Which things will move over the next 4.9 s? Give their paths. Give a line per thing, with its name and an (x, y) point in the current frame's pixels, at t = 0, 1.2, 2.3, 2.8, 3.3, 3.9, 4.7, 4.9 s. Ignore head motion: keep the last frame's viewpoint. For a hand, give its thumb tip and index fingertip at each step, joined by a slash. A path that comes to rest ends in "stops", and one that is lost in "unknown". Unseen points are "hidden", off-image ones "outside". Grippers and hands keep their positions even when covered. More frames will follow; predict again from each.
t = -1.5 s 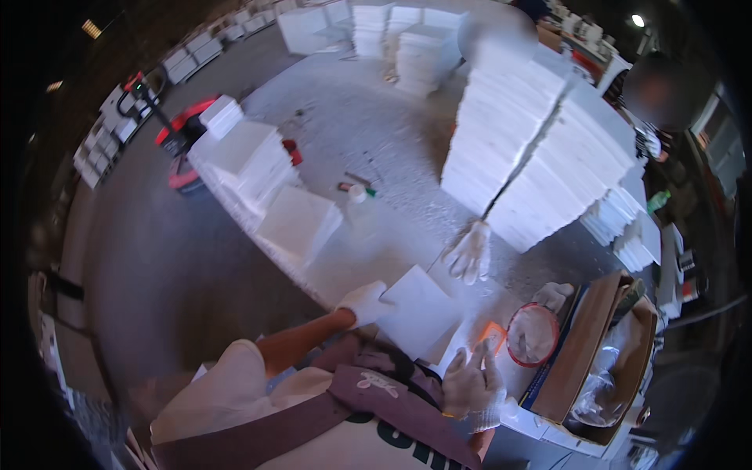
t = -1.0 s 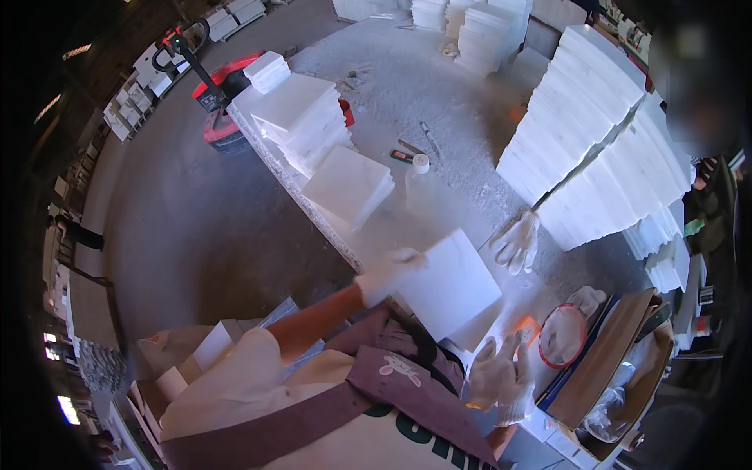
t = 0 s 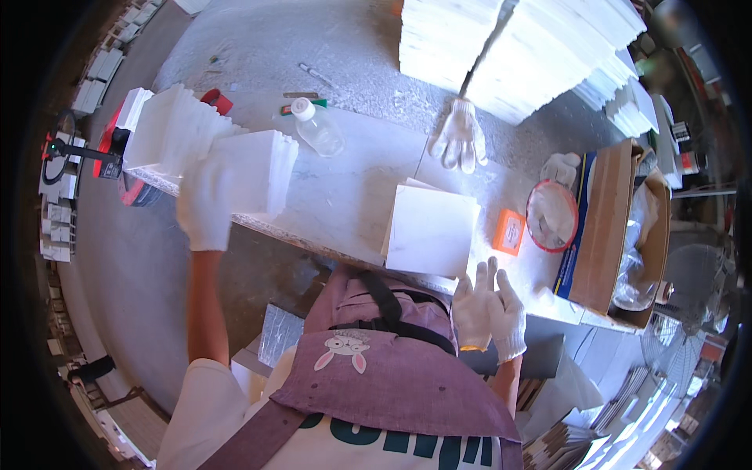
white knit glove with yellow cuff: (471, 315) (499, 253) (413, 140) stops
small white glue bottle with red label: (542, 296) (542, 296) (542, 296) (542, 296) (542, 296) (527, 270) (493, 217) (487, 216)
left hand: (229, 176)/(216, 161) (407, 276)/(420, 260) (444, 280)/(443, 269) (429, 252)/(435, 234) (519, 311)/(531, 300) (532, 296)/(537, 291) (501, 238)/(498, 216) (493, 236)/(493, 215)
right hand: (493, 299)/(502, 272) (540, 235)/(556, 212) (446, 302)/(445, 289) (548, 289)/(563, 279) (528, 328)/(533, 326) (516, 359)/(520, 354) (525, 288)/(536, 272) (535, 271)/(546, 257)

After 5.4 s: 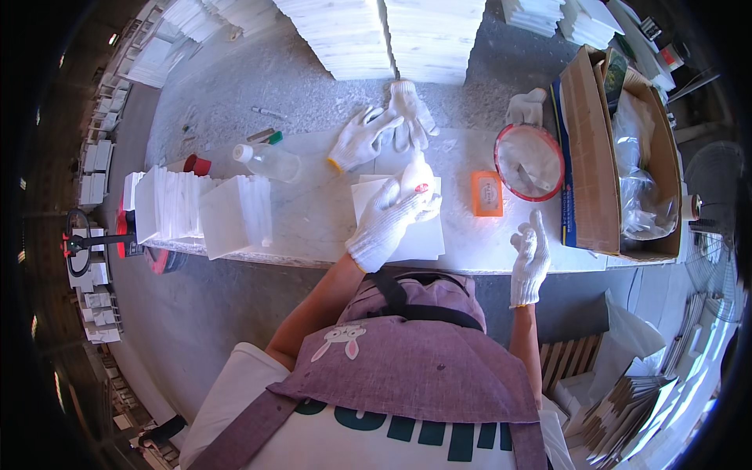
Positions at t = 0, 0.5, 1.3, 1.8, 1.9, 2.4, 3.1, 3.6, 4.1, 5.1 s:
small white glue bottle with red label: (417, 180) (389, 105) hidden hidden hidden (333, 189) (384, 207) (386, 209) (355, 203) (339, 207)
thin metal scraper blade: (523, 177) (523, 177) hidden hidden hidden (527, 181) (535, 177) (518, 181) (518, 180) (451, 199)
left hand: (423, 196)/(423, 179) (390, 130)/(400, 107) unknown
right hand: (528, 227)/(535, 213) (517, 228)/(527, 213) (528, 240)/(544, 223) (545, 282)/(560, 269) (540, 272)/(553, 259) (531, 197)/(537, 183) (547, 192)/(544, 185) (528, 192)/(525, 184) (533, 196)/(530, 185) (467, 213)/(467, 198)

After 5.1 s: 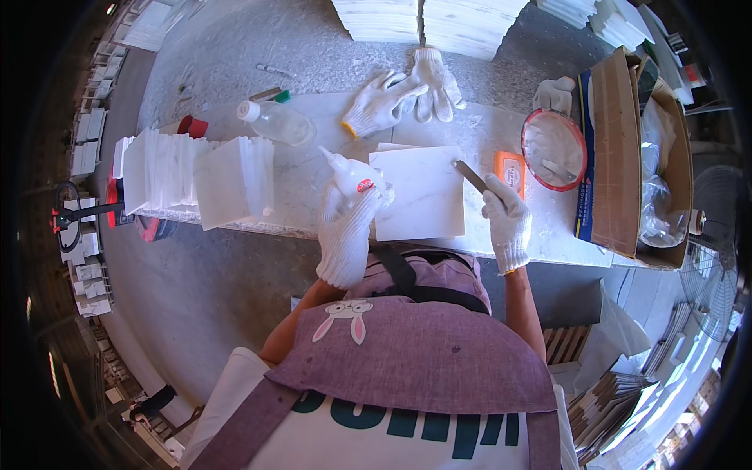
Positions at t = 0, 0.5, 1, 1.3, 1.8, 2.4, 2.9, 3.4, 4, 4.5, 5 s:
small white glue bottle with red label: (356, 177) (359, 177) (357, 182) (359, 184) (388, 182) (394, 181) stops
thin metal scraper blade: (472, 177) (472, 176) (445, 171) (463, 166) (487, 186) (470, 185) (460, 177) (462, 179) (456, 172) stops
left hand: (368, 192)/(358, 172) (373, 190)/(363, 171) (371, 195)/(362, 177) (378, 197)/(367, 177) (405, 190)/(393, 171) (407, 191)/(396, 174) (406, 193)/(394, 177) (407, 190)/(395, 175) stops
right hand: (488, 194)/(488, 179) (489, 194)/(488, 180) (463, 186)/(462, 168) (478, 187)/(484, 166) (488, 208)/(482, 203) (474, 199)/(476, 175) (464, 191)/(458, 167) (465, 192)/(461, 166) (460, 190)/(457, 166) (458, 194)/(455, 171) (462, 196)/(456, 173)

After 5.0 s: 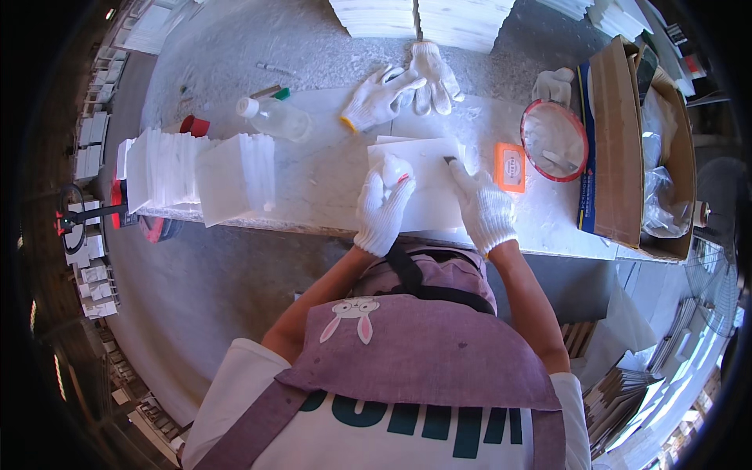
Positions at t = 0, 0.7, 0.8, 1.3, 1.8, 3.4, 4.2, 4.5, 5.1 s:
small white glue bottle with red label: (395, 172) (396, 167) (397, 166) (393, 168) (395, 169) (370, 161) (381, 175) stops
thin metal scraper blade: (454, 167) (466, 207) (467, 208) (469, 209) (470, 210) (446, 186) (534, 149) (536, 147) (447, 166)
left hand: (408, 179)/(396, 165) (399, 178)/(396, 155) (398, 178)/(396, 156) (397, 180)/(401, 155) (400, 180)/(404, 156) (382, 169)/(367, 157) (391, 182)/(376, 167) stops
right hand: (462, 188)/(455, 165) (466, 229)/(468, 203) (467, 229)/(470, 204) (469, 231)/(472, 207) (470, 231)/(474, 206) (445, 200)/(446, 171) (536, 151)/(536, 145) (542, 152)/(539, 144) (450, 180)/(444, 156)

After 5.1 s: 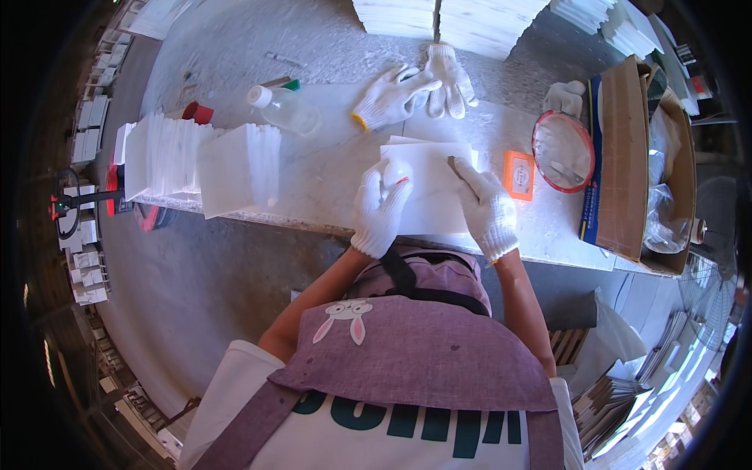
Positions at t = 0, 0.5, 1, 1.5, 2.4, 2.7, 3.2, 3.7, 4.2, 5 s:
small white glue bottle with red label: (397, 174) (399, 174) (399, 173) (398, 173) (398, 172) (379, 164) (375, 162) (385, 161) (389, 161) (376, 159)
thin metal scraper blade: (459, 172) (451, 174) (448, 172) (447, 175) (447, 176) (440, 205) stops
left hand: (405, 183)/(388, 163) (407, 184)/(391, 162) (407, 183)/(392, 162) (407, 184)/(391, 163) (407, 183)/(390, 161) (385, 174)/(373, 149) (383, 171)/(390, 147) (386, 170)/(396, 147) (388, 171)/(397, 147) (386, 167)/(382, 142)
right hand: (462, 185)/(458, 161) (455, 187)/(452, 162) (451, 186)/(448, 161) (451, 195)/(452, 172) (452, 199)/(450, 173) (447, 228)/(446, 198) (445, 230)/(446, 205) stops

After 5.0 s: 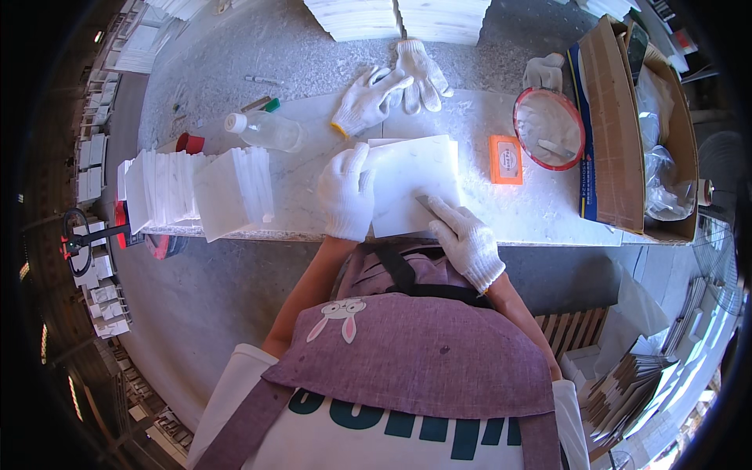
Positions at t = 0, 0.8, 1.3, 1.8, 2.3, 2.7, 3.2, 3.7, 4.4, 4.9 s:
small white glue bottle with red label: (356, 164) (308, 173) (304, 163) stops
thin metal scraper blade: (428, 203) (476, 219) (471, 207) (480, 201) (478, 202) (480, 200) (497, 194) (520, 205) (437, 219) (522, 165)
left hand: (369, 171)/(361, 147) (320, 168)/(309, 163) (316, 165)/(304, 160) (319, 167)/(308, 158) (317, 166)/(309, 159) (319, 170)/(302, 161) (406, 195)/(384, 152) (411, 157)/(390, 112) (383, 200)/(358, 186) (370, 189)/(371, 188)
right hand: (435, 226)/(433, 199) (481, 238)/(478, 216) (479, 226)/(473, 216) (487, 220)/(479, 213) (485, 222)/(477, 212) (488, 220)/(481, 212) (500, 214)/(493, 210) (520, 217)/(513, 213) (450, 226)/(446, 214) (530, 184)/(525, 172)

